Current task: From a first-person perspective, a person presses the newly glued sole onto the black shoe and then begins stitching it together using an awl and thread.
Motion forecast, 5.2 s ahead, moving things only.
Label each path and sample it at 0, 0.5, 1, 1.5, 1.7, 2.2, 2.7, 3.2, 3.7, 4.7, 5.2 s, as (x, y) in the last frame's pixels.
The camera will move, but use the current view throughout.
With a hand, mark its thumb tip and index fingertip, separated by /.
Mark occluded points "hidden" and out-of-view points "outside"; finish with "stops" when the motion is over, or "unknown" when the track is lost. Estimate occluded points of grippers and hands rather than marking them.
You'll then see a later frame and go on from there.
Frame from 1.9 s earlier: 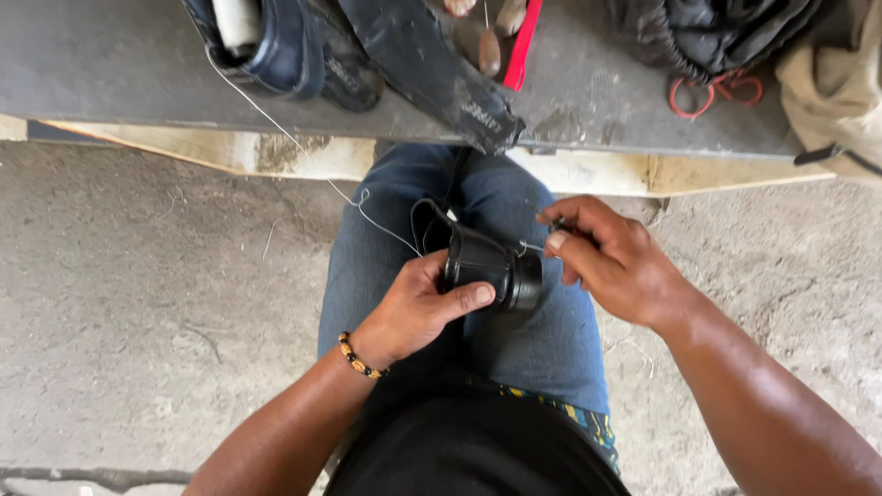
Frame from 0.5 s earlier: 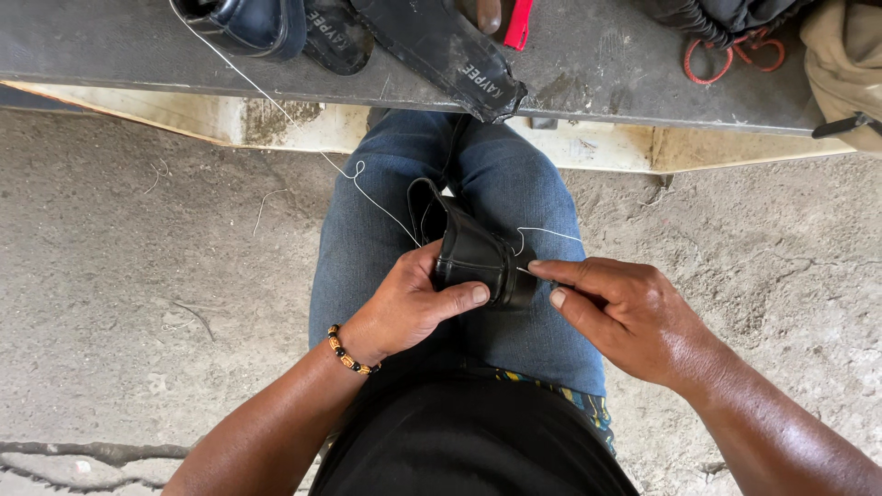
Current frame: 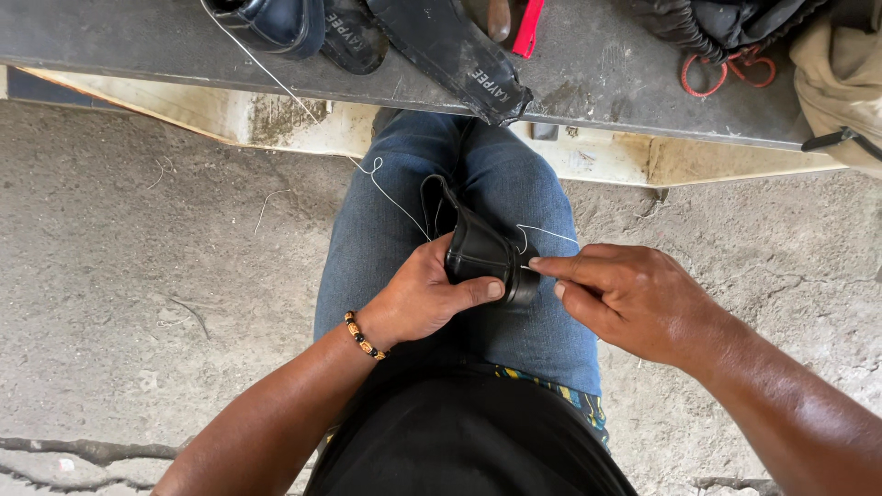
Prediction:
black leather shoe: (482, 255) (484, 251) (484, 253) (479, 252) (477, 254) (476, 248) (473, 257) (481, 254) (482, 255) (466, 248) (464, 249)
red-handled stitching awl: (565, 281) (554, 282) (545, 280) (548, 274) (543, 276) (560, 265) (550, 268) (532, 266) (529, 265) (554, 261) (550, 266)
white thread: (382, 190) (382, 190) (382, 190) (382, 190) (382, 190) (386, 190) (393, 218) (399, 210) (402, 209) (389, 201) (394, 201)
left hand: (498, 296)/(498, 271) (504, 298)/(501, 271) (505, 294)/(499, 267) (496, 288)/(491, 262) (497, 288)/(490, 262) (492, 302)/(453, 231) (494, 292)/(480, 222) (486, 289)/(484, 223) (482, 288)/(486, 225) (473, 279)/(441, 234) (479, 287)/(450, 252)
right hand: (564, 289)/(537, 271) (555, 293)/(531, 285) (544, 285)/(534, 288) (533, 284)/(533, 285) (528, 285)/(530, 284) (539, 287)/(534, 273) (528, 285)/(518, 276) (543, 280)/(522, 272) (546, 276)/(525, 272) (531, 283)/(514, 266) (531, 285)/(513, 276)

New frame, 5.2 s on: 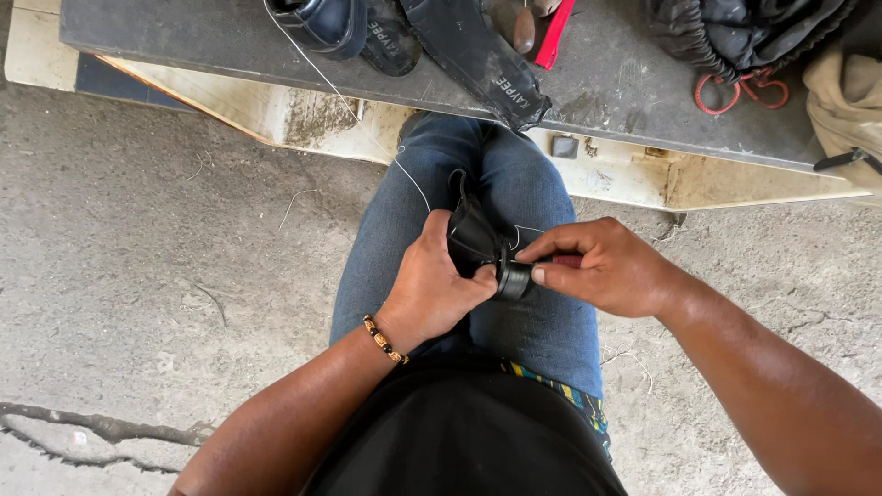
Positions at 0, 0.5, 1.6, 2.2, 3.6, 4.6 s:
black leather shoe: (480, 241) (481, 244) (487, 232) (498, 239) stops
red-handled stitching awl: (561, 260) (562, 262) (556, 245) (576, 242) (584, 249) (569, 245)
white thread: (418, 187) (415, 190) (399, 185) (411, 220) (389, 201) (407, 204)
left hand: (491, 277)/(466, 243) (486, 277)/(487, 256) (507, 263)/(500, 250) (384, 226)/(386, 208) (509, 265)/(516, 249) (338, 185)/(338, 170)
right hand: (541, 278)/(524, 269) (542, 281)/(529, 268) (544, 260)/(542, 249) (555, 254)/(551, 241) (543, 265)/(596, 254) (561, 257)/(558, 243)

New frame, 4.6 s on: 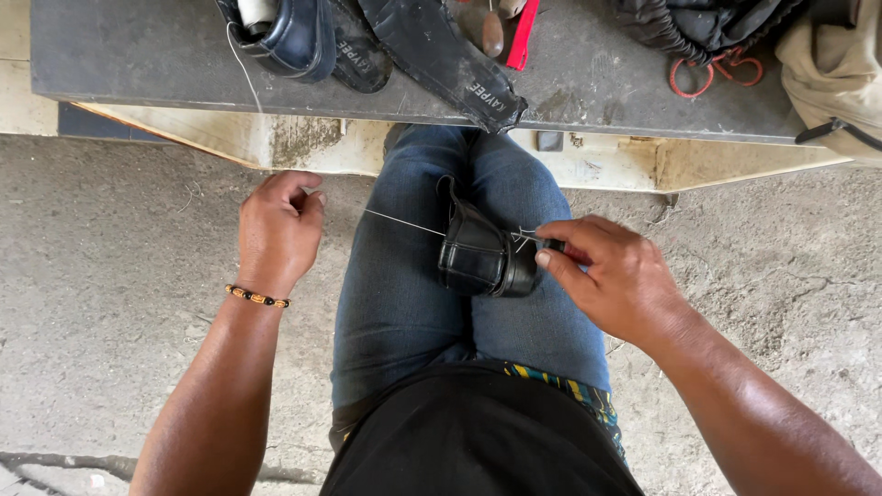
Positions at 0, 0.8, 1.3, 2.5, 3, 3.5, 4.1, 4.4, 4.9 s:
black leather shoe: (482, 252) (482, 252) (489, 256) (496, 309) (477, 252) (481, 250) (481, 250) (481, 250) (489, 245)
red-handled stitching awl: (554, 245) (560, 248) (667, 300) (701, 215) (563, 251) (606, 245) (595, 266) (591, 299) hidden
white thread: (393, 219) (389, 228) (550, 249) (718, 205) (556, 241) (538, 247) (541, 236) (548, 245) (537, 247)
left hand: (321, 207)/(320, 193) (327, 217)/(325, 202) (467, 255)/(477, 214) (643, 255)/(638, 253) (444, 225)/(466, 197) (366, 261)/(356, 290) (433, 266)/(440, 265) (437, 265)/(452, 253) (445, 265)/(452, 261)
right hand: (547, 258)/(543, 244) (556, 261)/(549, 246) (685, 302)/(638, 274) (704, 227)/(686, 194) (554, 265)/(544, 242) (602, 269)/(598, 244) (581, 276)/(564, 246) (592, 266)/(586, 295) (495, 288)/(566, 267)

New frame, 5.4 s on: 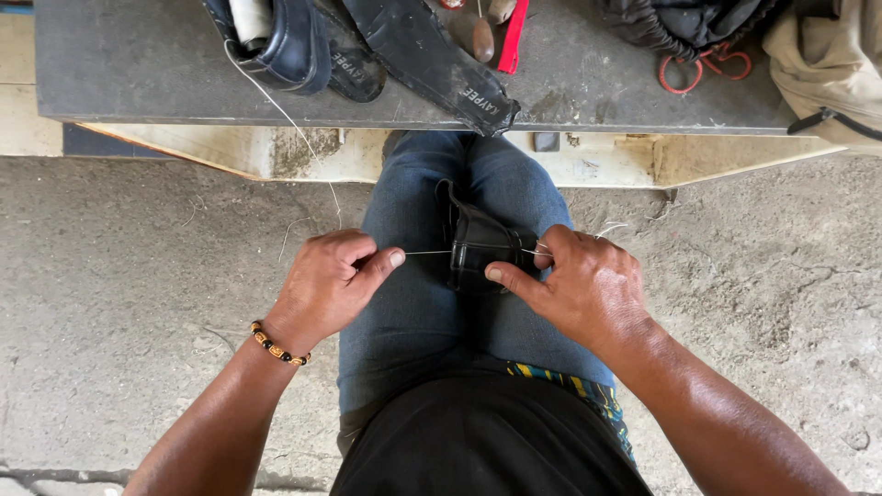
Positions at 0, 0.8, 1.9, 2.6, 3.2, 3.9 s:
black leather shoe: (482, 248) (482, 254) (491, 225) (489, 217) (488, 225) (479, 233)
red-handled stitching awl: hidden (583, 284) (573, 232) (581, 205) (555, 238) (524, 279)
white thread: (427, 252) (347, 237) (356, 245) (348, 240) (346, 225) (349, 229)
left hand: (401, 258)/(367, 285) (456, 302)/(435, 265) (493, 275)/(481, 251) (493, 252)/(486, 223) (490, 204)/(491, 184) (475, 217)/(481, 204)
right hand: (494, 276)/(549, 271) (535, 314)/(542, 239) (529, 276)/(535, 183) (545, 225)/(540, 145) (553, 169)/(548, 138) (498, 291)/(498, 199)

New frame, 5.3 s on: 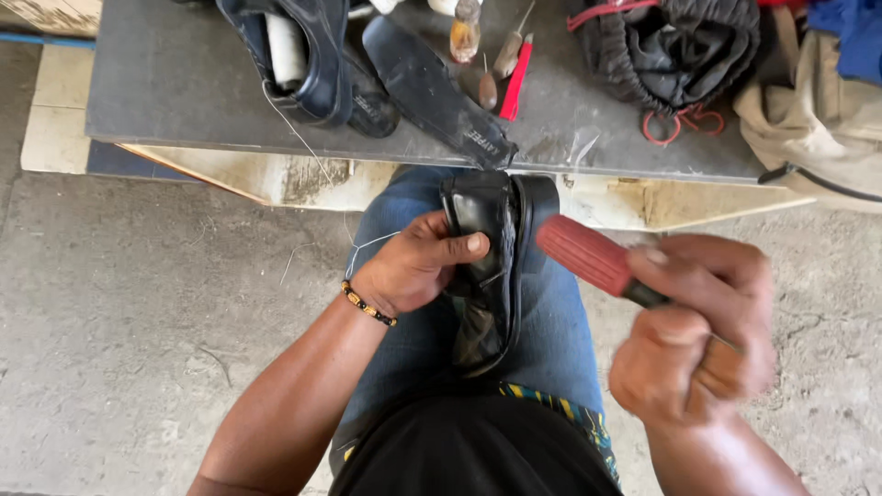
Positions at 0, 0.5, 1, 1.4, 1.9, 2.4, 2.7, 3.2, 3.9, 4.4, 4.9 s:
black leather shoe: (491, 265) (506, 242) (480, 281) (476, 266) (476, 268) (480, 272) (481, 273) (485, 281) (476, 275) stops
red-handled stitching awl: (598, 262) (604, 277) (537, 337) (581, 282) (550, 264) (558, 287) (545, 299) (580, 285) (546, 292) (545, 297) (550, 299)
white thread: (364, 244) (381, 228) (496, 231) (513, 220) (500, 234) (506, 256) (505, 269) (522, 248) (481, 233) stops
left hand: (484, 260)/(493, 247) (494, 291)/(504, 280) (490, 321)/(491, 305) (484, 292)/(485, 281) (485, 305)/(484, 293) (467, 285)/(456, 270) (494, 290)/(498, 255) (496, 232)/(501, 229) (456, 296)/(452, 281) (473, 310)/(472, 300) (476, 311)/(476, 298)
right hand: (653, 312)/(622, 281) (610, 225)/(578, 190) (506, 304)/(507, 262) (563, 290)/(565, 252) (542, 274)/(530, 261) (532, 303)/(541, 236) (518, 324)/(530, 234) (552, 310)/(558, 277) (551, 315)/(532, 288) (539, 308)/(520, 285) (536, 307)/(516, 284)

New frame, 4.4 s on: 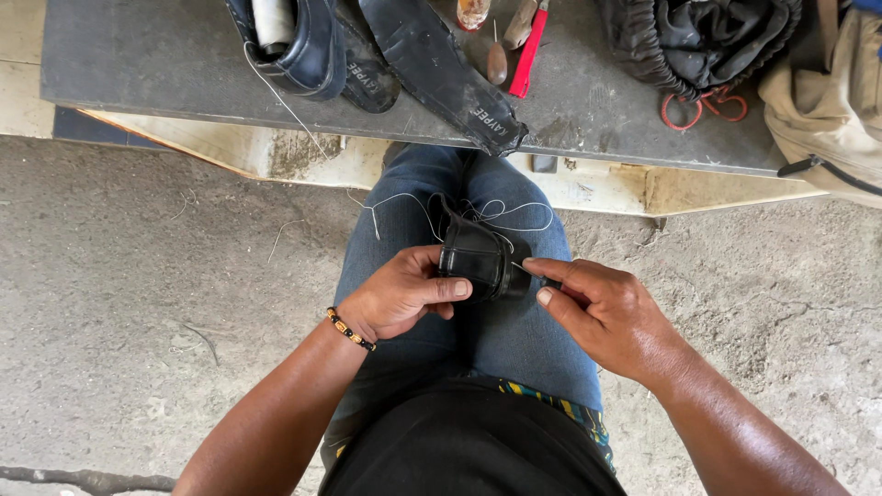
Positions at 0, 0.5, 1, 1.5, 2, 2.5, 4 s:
red-handled stitching awl: (554, 285) (560, 288) (553, 284) (537, 277) (540, 279) (539, 279) (524, 264)
left hand: (475, 296)/(473, 284) (478, 297)/(479, 282) (484, 294)/(486, 277) (488, 298)/(488, 284) (494, 299)/(491, 290) (492, 296)/(487, 287) (497, 293)/(477, 255)
right hand: (547, 297)/(528, 271) (545, 297)/(524, 271) (546, 292)/(523, 270) (549, 291)/(535, 289) (543, 296)/(539, 295) (535, 291)/(534, 294) (523, 277)/(529, 266)

